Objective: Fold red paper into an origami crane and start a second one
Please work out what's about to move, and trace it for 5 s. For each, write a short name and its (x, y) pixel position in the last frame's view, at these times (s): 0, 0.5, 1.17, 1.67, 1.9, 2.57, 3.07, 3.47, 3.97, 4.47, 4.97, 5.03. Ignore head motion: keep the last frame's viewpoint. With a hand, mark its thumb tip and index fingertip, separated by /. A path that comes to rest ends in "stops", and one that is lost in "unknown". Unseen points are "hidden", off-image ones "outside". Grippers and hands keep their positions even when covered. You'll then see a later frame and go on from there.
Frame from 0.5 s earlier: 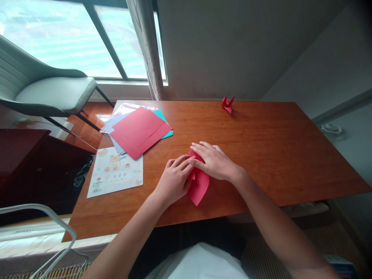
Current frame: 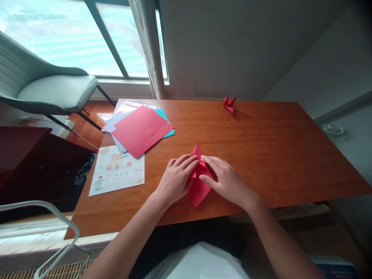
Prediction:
creased red origami paper: (197, 177) (201, 174) (207, 173) (204, 168) stops
left hand: (192, 175)/(201, 162) (182, 163)/(184, 155) (194, 153)/(203, 144) (192, 170)/(199, 162) (192, 171)/(202, 161) (201, 161)/(202, 147) (200, 159)/(200, 146) (200, 158)/(200, 149) stops
right hand: (202, 175)/(199, 158) (221, 167)/(219, 156) (215, 156)/(213, 154) (218, 157)/(219, 160) (218, 161)/(225, 165) (221, 166)/(214, 156) (216, 171)/(206, 164) (216, 172)/(205, 160) (215, 173)/(203, 166) (215, 173)/(204, 168) (214, 169)/(204, 160) (214, 169)/(203, 161)

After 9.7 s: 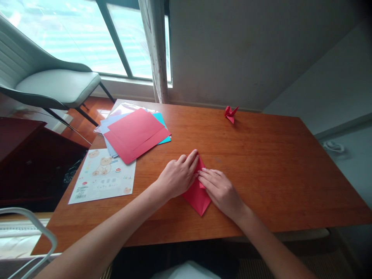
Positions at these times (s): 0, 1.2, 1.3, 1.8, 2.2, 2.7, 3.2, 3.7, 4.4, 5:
left hand: (196, 172)/(198, 157) (192, 170)/(198, 162) (192, 170)/(197, 163) (192, 170)/(196, 167) (192, 172)/(196, 167) (190, 171)/(197, 169) (188, 172)/(198, 168) (192, 174)/(198, 168) (190, 176)/(197, 164) (189, 178)/(196, 170)

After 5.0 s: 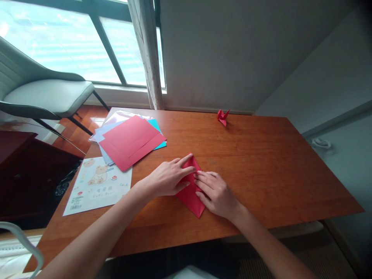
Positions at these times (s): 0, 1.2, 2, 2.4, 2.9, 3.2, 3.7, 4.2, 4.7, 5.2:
right hand: (198, 192)/(192, 183) (198, 186)/(193, 174) (191, 188)/(193, 170) (192, 176)/(191, 165) (189, 172)/(190, 161) (187, 171)/(190, 159) (198, 186)/(197, 174) (203, 170)/(192, 161) (216, 178)/(200, 171) (211, 172)/(196, 167)

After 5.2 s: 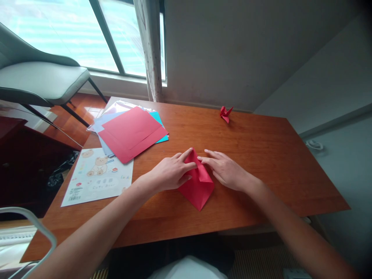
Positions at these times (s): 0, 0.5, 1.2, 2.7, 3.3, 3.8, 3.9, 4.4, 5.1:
left hand: (188, 175)/(194, 170) (188, 175)/(193, 169) (187, 175)/(192, 161) (178, 162)/(179, 164) (179, 176)/(192, 157) (178, 176)/(192, 162) (177, 178)/(192, 164) (184, 183)/(195, 169) (185, 184)/(195, 169)
right hand: (212, 168)/(197, 162) (195, 156)/(192, 139) (212, 168)/(211, 154) (194, 178)/(192, 163) (195, 168)/(195, 156) (197, 162)/(196, 150) stops

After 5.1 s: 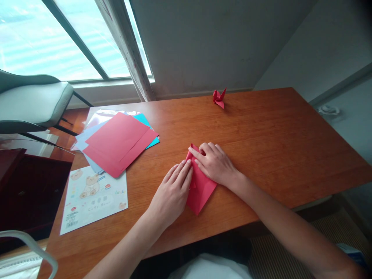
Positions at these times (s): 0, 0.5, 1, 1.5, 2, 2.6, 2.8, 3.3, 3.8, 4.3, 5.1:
right hand: (195, 160)/(189, 149) (195, 160)/(189, 149) (195, 160)/(190, 149) (194, 160)/(190, 148) (193, 156)/(191, 144) (194, 158)/(189, 146) (195, 158)/(190, 146) (195, 157)/(191, 145) (195, 158)/(189, 147) (196, 164)/(184, 161) (187, 155)/(190, 150)

